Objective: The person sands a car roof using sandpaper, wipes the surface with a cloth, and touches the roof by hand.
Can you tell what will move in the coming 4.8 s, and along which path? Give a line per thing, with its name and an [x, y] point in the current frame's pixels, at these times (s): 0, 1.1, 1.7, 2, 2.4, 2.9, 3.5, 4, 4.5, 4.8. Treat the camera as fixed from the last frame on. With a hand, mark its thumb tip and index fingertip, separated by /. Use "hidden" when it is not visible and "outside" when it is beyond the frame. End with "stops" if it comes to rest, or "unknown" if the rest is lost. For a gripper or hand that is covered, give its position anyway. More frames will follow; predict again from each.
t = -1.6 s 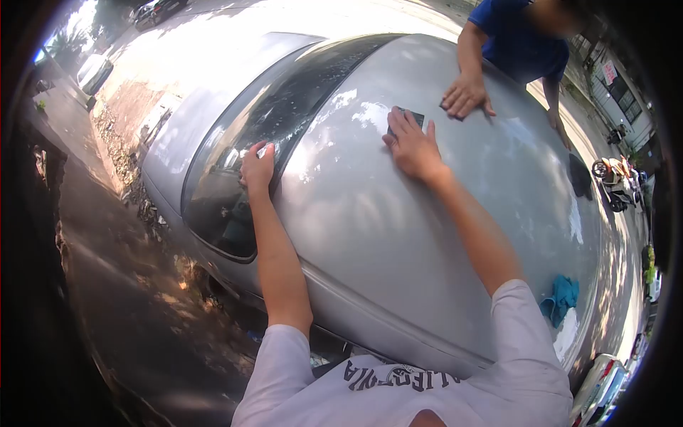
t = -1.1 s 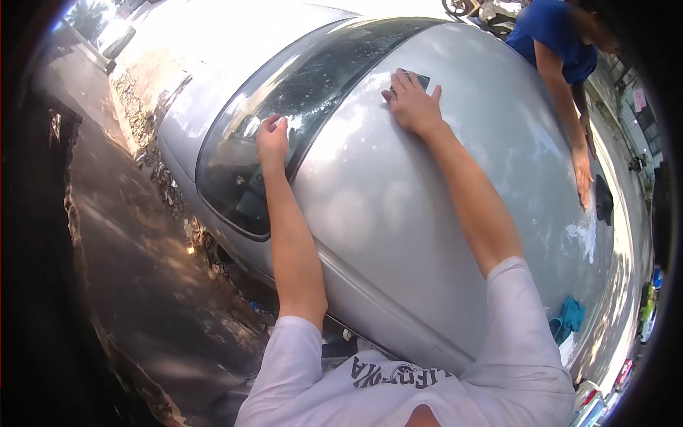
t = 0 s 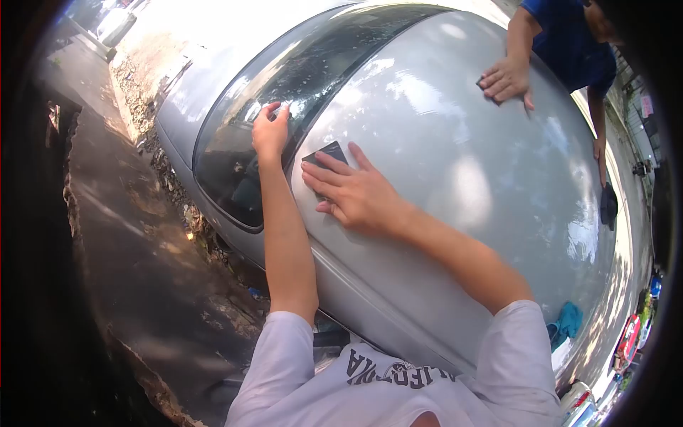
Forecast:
dark sandpaper sheet: [327, 165] [540, 329] [543, 387] [546, 385] [550, 384] [591, 303] [586, 246] [548, 363] [546, 367] [525, 211]
teal cloth: [563, 325] [563, 325] [563, 325] [549, 366] [581, 288] [567, 230] [561, 235] [480, 155] [459, 146] [358, 83]
left hand: [286, 107]/[276, 104] [298, 95]/[293, 93] [554, 338]/[576, 312] [546, 375]/[556, 370] [587, 296]/[593, 289] [571, 238]/[580, 219] [568, 245]/[577, 226] [503, 153]/[492, 137] [461, 135]/[463, 111] [350, 70]/[330, 62]
right hand: [325, 191]/[321, 156] [511, 327]/[534, 317] [548, 376]/[549, 381] [553, 375]/[552, 382] [557, 373]/[555, 380] [586, 302]/[593, 298] [577, 247]/[589, 238] [550, 353]/[555, 360] [548, 350]/[555, 355] [494, 215]/[531, 201]

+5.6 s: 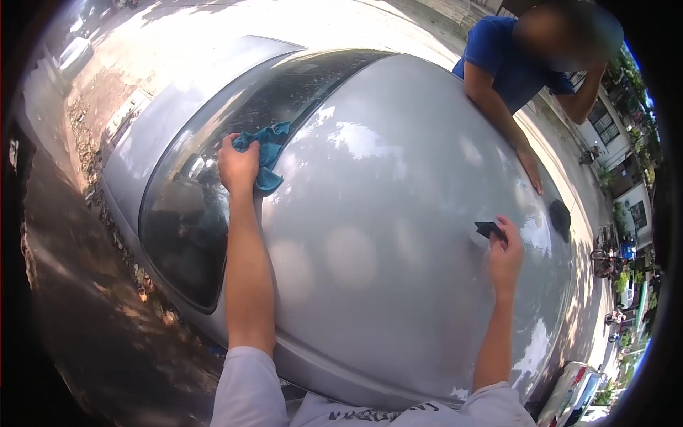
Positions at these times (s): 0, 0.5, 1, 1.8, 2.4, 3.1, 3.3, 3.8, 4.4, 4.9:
dark sandpaper sheet: [490, 231] [414, 172] [388, 107] [350, 99] [352, 170] [326, 140] [318, 146] [394, 181] [323, 246] [320, 172]
teal cloth: [264, 153] [264, 153] [266, 152] [263, 154] [262, 155] [245, 163] stops
left hand: [255, 143]/[235, 136] [255, 143]/[236, 136] [255, 143]/[236, 135] [256, 143]/[236, 138] [257, 142]/[236, 133] [237, 151]/[217, 145] [238, 151]/[218, 144] stops
right hand: [494, 232]/[497, 218] [406, 185]/[413, 161] [356, 123]/[377, 104] [320, 112]/[341, 95] [328, 197]/[356, 162] [309, 171]/[316, 139] [298, 174]/[315, 140] [368, 206]/[395, 172] [318, 270]/[329, 221] [310, 197]/[316, 156]

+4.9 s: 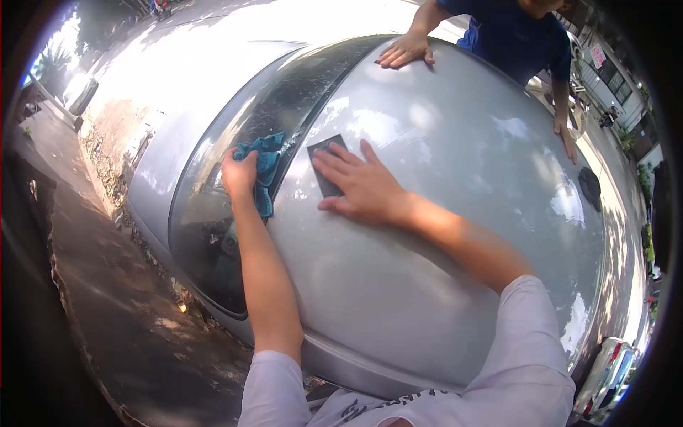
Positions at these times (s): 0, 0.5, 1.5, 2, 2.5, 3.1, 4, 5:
dark sandpaper sheet: [332, 164] [321, 284] [556, 364] [573, 330] [586, 283] [594, 254] [566, 365] [497, 294]
left hand: [255, 152]/[234, 148] [255, 151]/[234, 147] [326, 102]/[308, 86] [511, 353]/[531, 335] [337, 151]/[313, 135] [332, 153]/[306, 139] [506, 193]/[503, 166] [334, 170]/[319, 152]
right hand: [325, 191]/[327, 149] [326, 333]/[313, 282] [547, 355]/[558, 359] [567, 321]/[576, 324] [580, 269]/[586, 274] [588, 246]/[594, 246] [559, 352]/[567, 355] [474, 323]/[499, 286]

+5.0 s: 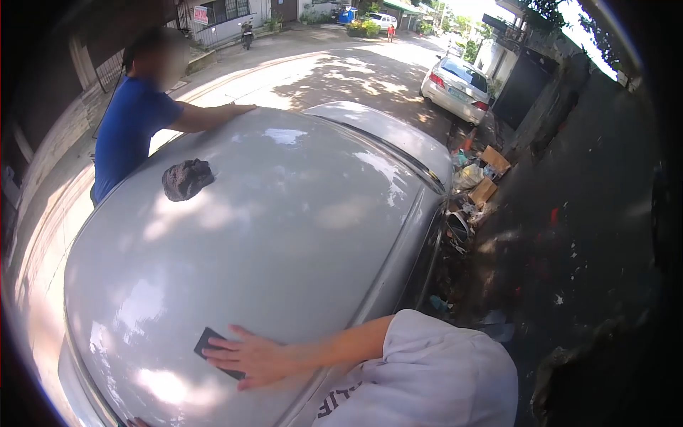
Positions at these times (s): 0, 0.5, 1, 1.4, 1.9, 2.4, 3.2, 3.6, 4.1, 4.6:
dark sandpaper sheet: [221, 353] [338, 225] [381, 160] [330, 159] [119, 390] [82, 379] [302, 242] [358, 186] [230, 211] [272, 184]
left hand: [139, 418]/[129, 420] [164, 358]/[143, 361] [122, 376]/[111, 376] outside [139, 425]/outside outside outside [136, 403]/[125, 407] [132, 419]/[125, 424] [128, 417]/[120, 417]
right hand: [241, 381]/[215, 350] [315, 247]/[326, 219] [365, 165]/[375, 158] [318, 166]/[331, 153] [157, 410]/[129, 379] [103, 397]/[87, 371] [311, 262]/[307, 236] [337, 186]/[354, 172] [128, 394]/[113, 368] [240, 197]/[247, 178]

